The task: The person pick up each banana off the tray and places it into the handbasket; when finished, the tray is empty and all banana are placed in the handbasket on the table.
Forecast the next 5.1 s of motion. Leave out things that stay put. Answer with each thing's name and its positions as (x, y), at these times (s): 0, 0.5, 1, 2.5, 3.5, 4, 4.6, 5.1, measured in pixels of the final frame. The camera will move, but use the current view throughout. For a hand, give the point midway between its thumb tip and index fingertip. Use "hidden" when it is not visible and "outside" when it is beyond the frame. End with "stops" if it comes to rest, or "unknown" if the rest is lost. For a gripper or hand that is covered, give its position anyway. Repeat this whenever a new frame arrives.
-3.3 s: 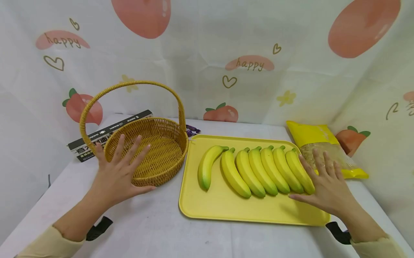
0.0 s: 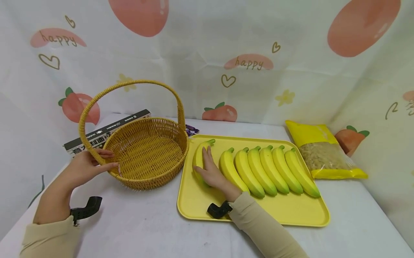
yellow banana with green tips: (199, 159) (198, 152) (197, 146) (142, 142) (124, 163) (124, 164) stops
right hand: (197, 156) (196, 157) (195, 150) (140, 147) (121, 166) (120, 165) (147, 148) (194, 145)

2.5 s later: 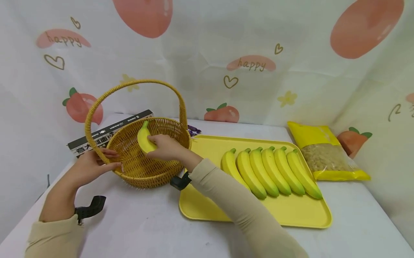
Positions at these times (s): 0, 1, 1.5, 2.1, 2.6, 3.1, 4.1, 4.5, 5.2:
yellow banana with green tips: (145, 141) (127, 163) (127, 164) stops
yellow banana with green tips: (232, 171) (232, 171) (232, 171) (232, 171) (232, 171) (232, 171) (226, 174) (223, 165) (193, 148)
right hand: (143, 146) (124, 166) (123, 164) (150, 148) (196, 145) (222, 159) (223, 171) (221, 164) (192, 150)

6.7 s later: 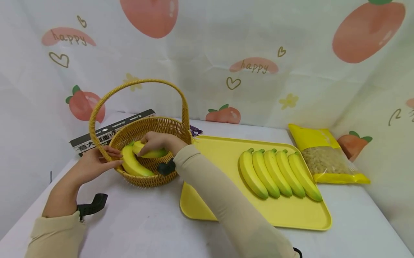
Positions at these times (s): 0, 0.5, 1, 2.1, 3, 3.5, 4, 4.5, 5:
yellow banana with green tips: (144, 150) (143, 157) stops
yellow banana with green tips: (250, 175) (250, 175) (250, 175) (250, 175) (250, 175) (250, 175) (239, 171) (238, 171) (235, 167)
right hand: (135, 151) (140, 153) (143, 156) (179, 140) (242, 153) (238, 165) (236, 168) stops

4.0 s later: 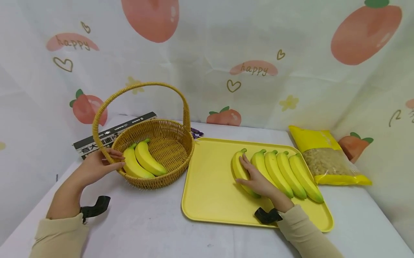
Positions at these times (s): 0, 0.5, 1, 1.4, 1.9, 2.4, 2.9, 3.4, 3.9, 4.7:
yellow banana with green tips: (240, 173) (238, 172) (236, 169) (232, 162) (210, 151) (182, 147) (164, 146) (155, 143) (158, 151) (161, 155)
right hand: (237, 169) (236, 170) (235, 170) (232, 164) (210, 156) (182, 151) (162, 147) (151, 145) (153, 149) (154, 142)

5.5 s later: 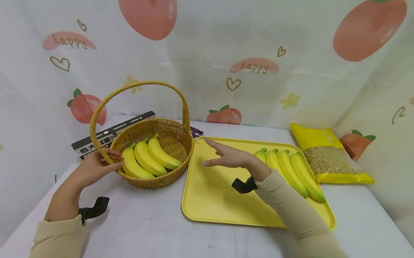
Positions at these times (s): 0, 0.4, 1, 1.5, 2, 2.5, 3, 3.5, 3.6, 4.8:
yellow banana with green tips: (261, 156) (261, 156) (261, 156) (259, 171) (253, 171) (251, 169) (236, 165) (206, 160) (200, 158) (143, 146)
right hand: (202, 151) (231, 158) (256, 163) (256, 169) (253, 173) (252, 173) (238, 169) (207, 163) (201, 162) (139, 146)

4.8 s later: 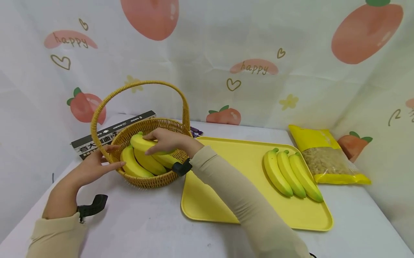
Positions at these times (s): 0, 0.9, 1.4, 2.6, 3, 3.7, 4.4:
yellow banana with green tips: (144, 145) (132, 156) (128, 162) stops
right hand: (140, 145) (125, 153) (125, 159) (192, 152) (220, 160) (258, 160) (266, 160)

